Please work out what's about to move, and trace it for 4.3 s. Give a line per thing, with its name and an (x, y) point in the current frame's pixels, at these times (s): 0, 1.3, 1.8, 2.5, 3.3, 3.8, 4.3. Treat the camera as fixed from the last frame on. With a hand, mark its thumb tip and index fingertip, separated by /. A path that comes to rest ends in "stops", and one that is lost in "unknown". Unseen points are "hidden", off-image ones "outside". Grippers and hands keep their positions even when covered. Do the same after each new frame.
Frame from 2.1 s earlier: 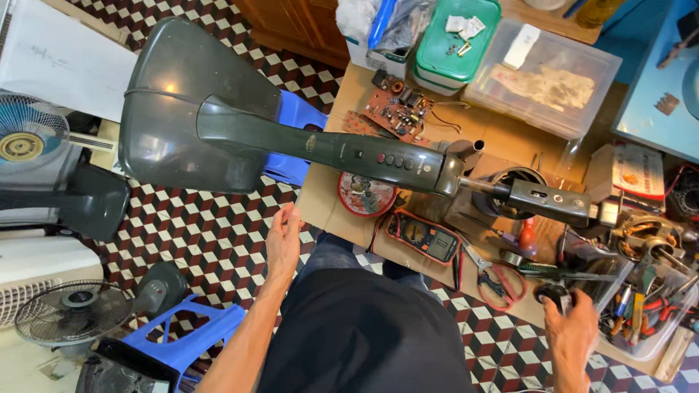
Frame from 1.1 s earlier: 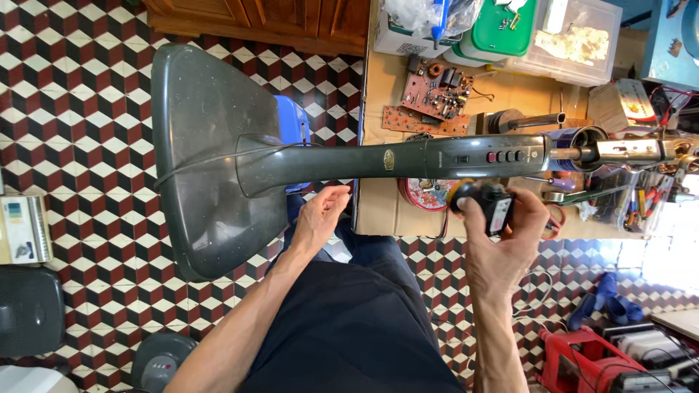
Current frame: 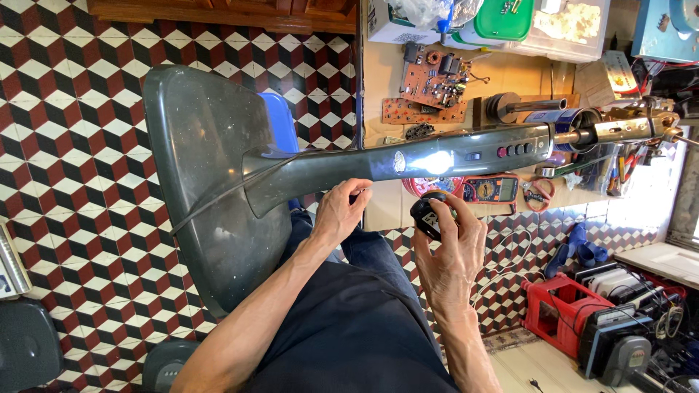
black and gold headlamp: (434, 215) (475, 202) (505, 208) (557, 212) (551, 209) (602, 199) (567, 9)
left hand: (369, 194)/(366, 185) (466, 192)/(459, 185) (526, 207)/(502, 191) (579, 208)/(543, 197) (573, 207)/(535, 196) (617, 202)/(592, 173) (570, 26)/outside
right hand: (423, 228)/(434, 200) (451, 231)/(487, 204) (606, 246)/(615, 238) (632, 219)/(630, 212) (585, 199)/(581, 192) (610, 199)/(598, 193) (586, 171)/(577, 157)

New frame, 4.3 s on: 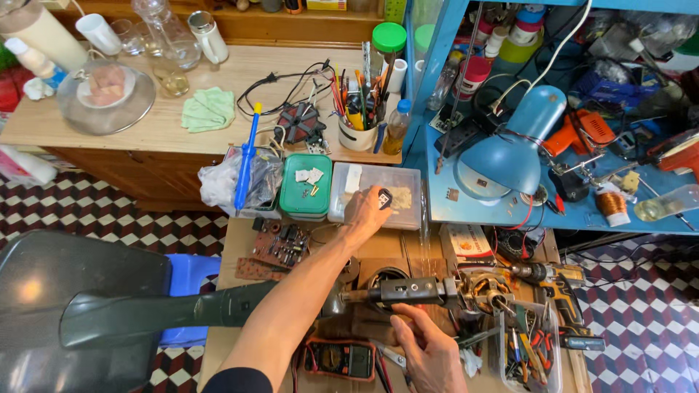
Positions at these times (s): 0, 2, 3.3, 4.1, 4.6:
black and gold headlamp: (382, 199) hidden hidden (437, 203) (437, 203)
orange-handled knife: hidden (304, 162) outside (51, 355) (75, 343)
left hand: (389, 209)/(381, 193) (178, 284)/(207, 278) outside (55, 309)/(79, 323) (131, 295)/(145, 312)
right hand: (399, 327)/(399, 313) (322, 226)/(326, 208) outside (16, 366)/(57, 360) (27, 364)/(64, 366)

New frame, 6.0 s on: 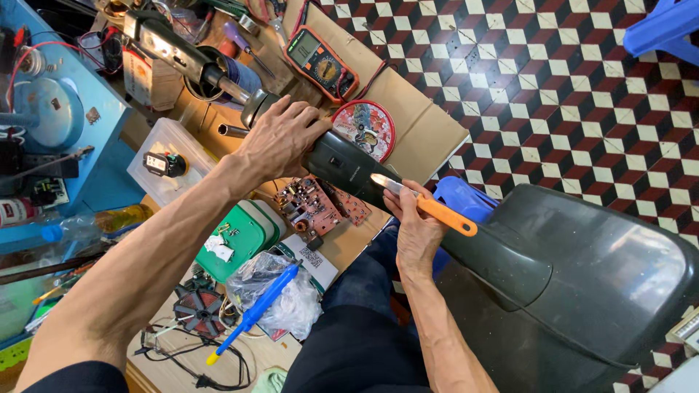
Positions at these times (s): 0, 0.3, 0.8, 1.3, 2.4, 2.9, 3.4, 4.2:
orange-handled knife: (424, 203) (412, 205) (407, 212) (390, 210) (408, 203) (381, 220) (411, 218) (396, 224)
left hand: (308, 175)/(329, 126) (311, 177)/(333, 124) (318, 169)/(340, 121) (317, 174)/(347, 122) (324, 182)/(347, 132) (322, 187)/(346, 137) (322, 192)/(341, 146) (303, 180)/(326, 134)
right hand: (407, 189)/(405, 182) (398, 190)/(398, 181) (396, 193)/(396, 183) (372, 195)/(367, 187) (386, 186)/(382, 174) (373, 194)/(373, 182) (389, 197)/(382, 186) (377, 201)/(374, 194)

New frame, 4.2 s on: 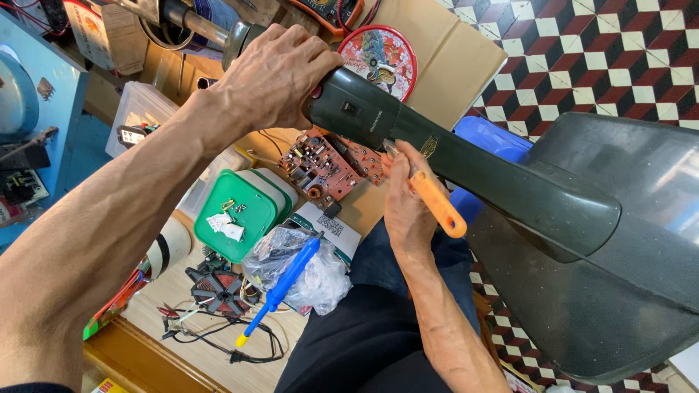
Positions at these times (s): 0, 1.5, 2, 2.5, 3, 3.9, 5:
orange-handled knife: (423, 186) (459, 245) (425, 321) (396, 282) (407, 282) (476, 305) (389, 206)
left hand: (307, 125)/(337, 63) (373, 175)/(392, 160) (351, 198)/(387, 194) (378, 193)/(398, 177) (383, 212)/(395, 196) (326, 267)/(324, 264) (309, 127)/(292, 75)
right hand: (400, 156)/(396, 145) (435, 208)/(432, 187) (396, 265)/(402, 237) (456, 255)/(488, 204) (406, 257)/(391, 249) (472, 279)/(463, 255) (385, 180)/(391, 142)

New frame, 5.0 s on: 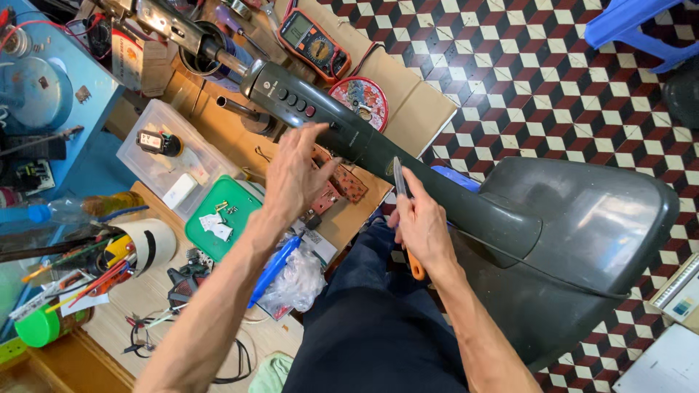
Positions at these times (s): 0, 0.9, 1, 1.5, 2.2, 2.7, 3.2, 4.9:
orange-handled knife: (407, 218) (390, 180) (396, 177) (406, 161) (417, 154) (422, 129) (419, 145) (386, 126)
left hand: (337, 164)/(323, 127) (318, 146)/(341, 78) (317, 146)/(341, 77) (314, 145)/(327, 81) (312, 157)/(324, 91) (307, 154)/(323, 83) (322, 143)/(333, 86) (300, 162)/(295, 107)
right hand: (403, 197)/(402, 169) (385, 155)/(380, 135) (388, 150)/(382, 132) (389, 136)/(383, 152) (392, 137)/(382, 147) (398, 124)/(388, 132) (393, 121)/(398, 138) (371, 125)/(373, 132)

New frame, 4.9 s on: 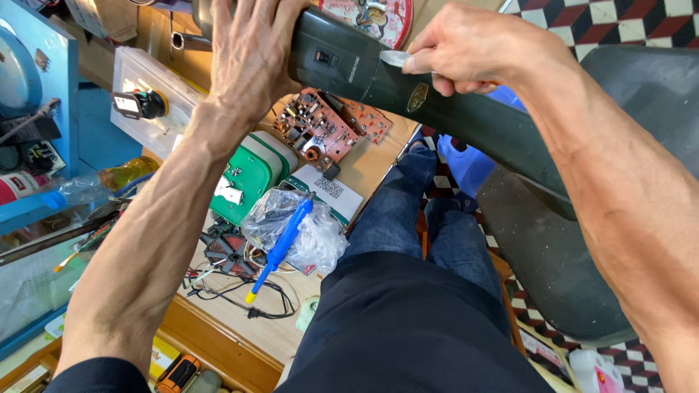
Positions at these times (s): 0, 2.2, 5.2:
orange-handled knife: (431, 69) (325, 170) (345, 116)
left hand: (306, 87)/(302, 4) (270, 78)/(299, 14) unknown
right hand: (408, 62)/(412, 74) (324, 118)/(315, 132) (341, 123)/(344, 119)

